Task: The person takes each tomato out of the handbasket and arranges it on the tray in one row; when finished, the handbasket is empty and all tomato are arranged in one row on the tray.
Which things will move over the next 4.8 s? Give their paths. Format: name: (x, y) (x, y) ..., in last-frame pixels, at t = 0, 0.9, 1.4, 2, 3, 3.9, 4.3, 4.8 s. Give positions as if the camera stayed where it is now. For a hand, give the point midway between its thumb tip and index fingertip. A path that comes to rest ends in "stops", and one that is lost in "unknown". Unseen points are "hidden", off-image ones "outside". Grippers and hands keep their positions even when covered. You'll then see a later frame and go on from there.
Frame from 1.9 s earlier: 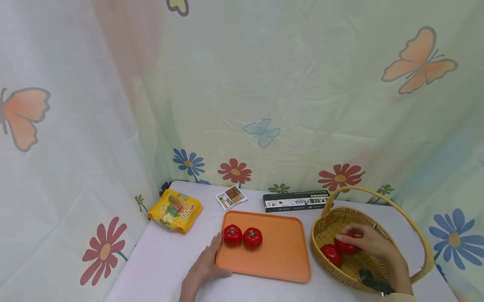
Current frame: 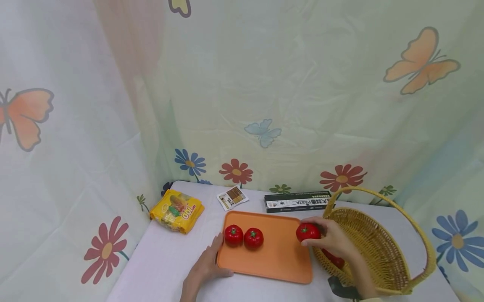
red tomato: (308, 233) (285, 243) (279, 243) (276, 243) stops
right hand: (310, 231) (288, 239) (283, 240) (280, 240) stops

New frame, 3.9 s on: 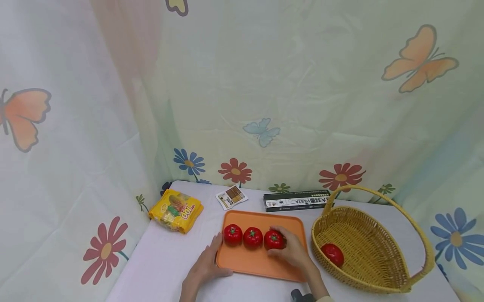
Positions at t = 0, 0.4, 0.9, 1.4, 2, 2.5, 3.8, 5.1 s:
right hand: (278, 239) (278, 239) (278, 239) (280, 237) (298, 231) (319, 236) (346, 232) (342, 247)

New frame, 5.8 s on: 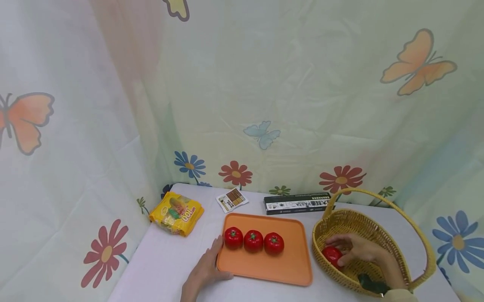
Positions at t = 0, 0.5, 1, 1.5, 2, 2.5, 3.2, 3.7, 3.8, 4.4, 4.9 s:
red tomato: (333, 258) (333, 256) (335, 253) (337, 247) (334, 243) (330, 238) (316, 233) (306, 231) (305, 230) (298, 229) (293, 233)
right hand: (342, 252) (342, 251) (344, 246) (345, 240) (340, 238) (335, 233) (325, 222) (316, 224) (314, 224) (305, 224) (301, 230)

